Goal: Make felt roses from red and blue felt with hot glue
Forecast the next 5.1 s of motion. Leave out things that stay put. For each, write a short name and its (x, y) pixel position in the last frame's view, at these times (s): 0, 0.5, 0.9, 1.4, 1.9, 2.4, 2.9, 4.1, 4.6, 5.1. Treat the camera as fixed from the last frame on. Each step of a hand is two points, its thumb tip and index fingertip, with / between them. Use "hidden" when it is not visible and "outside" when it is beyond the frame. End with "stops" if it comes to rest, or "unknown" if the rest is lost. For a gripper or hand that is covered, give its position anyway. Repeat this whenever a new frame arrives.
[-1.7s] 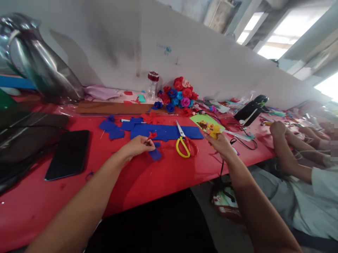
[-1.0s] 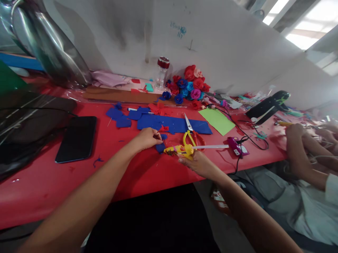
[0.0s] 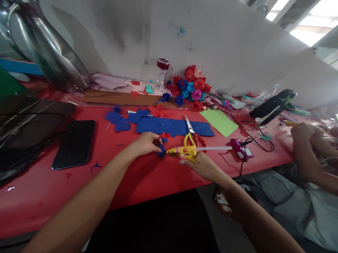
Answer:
yellow hot glue gun: (185, 151) (193, 148) (215, 128) (212, 132) stops
red felt rosebud on a stick: (164, 136) (164, 135) (152, 120) (150, 122) (153, 126) (152, 127) (152, 114) (155, 118) stops
blue felt petal: (162, 149) (162, 149) (162, 149) (162, 149) (163, 130) (163, 130) (170, 110) (171, 109) (168, 111) (168, 111)
left hand: (160, 151)/(162, 148) (160, 150)/(161, 147) (159, 134)/(160, 134) (158, 133)/(154, 130) (157, 133)/(156, 132) (158, 132)/(157, 131) (153, 118)/(154, 124) (159, 126)/(158, 126) stops
right hand: (179, 160)/(179, 161) (188, 154)/(186, 154) (216, 136)/(214, 130) (167, 131)/(165, 126) (162, 133)/(157, 135) (159, 133)/(157, 136) (168, 112)/(166, 116) (170, 111)/(168, 115) (166, 113)/(165, 118) (165, 112)/(162, 117)

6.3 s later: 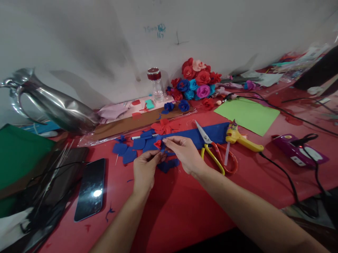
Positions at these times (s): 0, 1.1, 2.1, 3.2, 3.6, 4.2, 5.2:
right hand: (161, 141)/(161, 143) (159, 150)/(158, 149) (156, 151)/(159, 154) (163, 147)/(164, 143) (160, 150)/(161, 151) stops

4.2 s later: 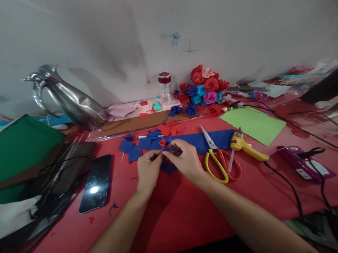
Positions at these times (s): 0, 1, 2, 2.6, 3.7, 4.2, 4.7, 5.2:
blue felt petal: (169, 147) (168, 144) (163, 146) (162, 146) (167, 144) stops
left hand: (166, 153)/(165, 153) (170, 155)/(168, 149) (159, 147)/(158, 149) (161, 148)/(160, 150) (166, 150)/(161, 148) (167, 151)/(162, 150) (167, 151)/(163, 152) (165, 150)/(165, 152)
right hand: (165, 152)/(166, 151) (166, 150)/(166, 151) (161, 150)/(168, 152) (161, 151)/(168, 152) (162, 153)/(168, 152) (164, 153)/(167, 151) (166, 151)/(166, 151) (168, 143)/(168, 146)

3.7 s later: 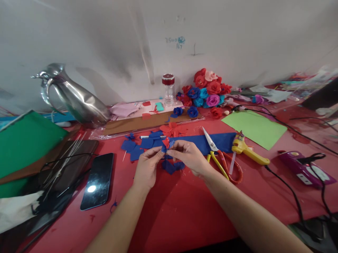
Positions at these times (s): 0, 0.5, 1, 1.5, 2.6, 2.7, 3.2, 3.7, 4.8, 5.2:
blue felt petal: (170, 145) (169, 145) (167, 145) (170, 145) (178, 150) (177, 150) (176, 145) (174, 143) (169, 147) (172, 150)
right hand: (165, 153)/(170, 153) (167, 153)/(170, 152) (169, 152)/(169, 151) (171, 143)/(170, 147) (171, 150)/(177, 146) (172, 149)/(177, 145) (174, 148)/(179, 142) (171, 148)/(178, 140) (171, 149)/(168, 144) (172, 144)/(170, 150)

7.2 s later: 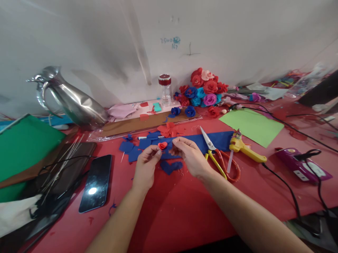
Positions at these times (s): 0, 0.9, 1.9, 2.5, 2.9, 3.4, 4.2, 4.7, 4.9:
red felt rosebud on a stick: (163, 145) (162, 141) (155, 145) stops
blue felt petal: (168, 147) (168, 142) (162, 146) (160, 150) (162, 151) stops
left hand: (164, 150)/(162, 150) (164, 151)/(161, 148) (165, 152)/(163, 154) (163, 149)/(164, 150) (164, 151)/(163, 158) (166, 153)/(164, 155) (166, 154)/(160, 152) stops
right hand: (170, 142)/(172, 148) (164, 151)/(166, 155) (165, 155)/(160, 156) (165, 156)/(160, 155) (165, 158)/(160, 159) (166, 157)/(161, 162) (166, 156)/(161, 160) stops

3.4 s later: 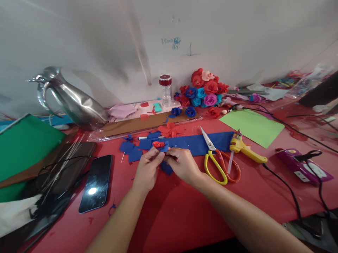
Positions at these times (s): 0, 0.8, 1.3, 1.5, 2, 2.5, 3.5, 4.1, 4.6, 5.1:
blue felt petal: (164, 148) (163, 148) (164, 152) (163, 150) (162, 148) (160, 149) (160, 152) (166, 155) stops
left hand: (166, 153)/(164, 156) (166, 155)/(160, 152) (167, 155)/(162, 154) (166, 153)/(162, 153) (165, 153)/(160, 152) (164, 152)/(160, 153) (162, 151)/(163, 149) (162, 155)/(167, 154) (159, 153)/(163, 155) (160, 152)/(165, 152)
right hand: (166, 157)/(161, 162) (166, 157)/(161, 161) (165, 157)/(160, 161) (165, 156)/(160, 159) (165, 156)/(159, 157) (164, 156)/(159, 158) (168, 157)/(163, 151) (165, 154)/(162, 154) (166, 149)/(167, 155) (166, 147)/(169, 152)

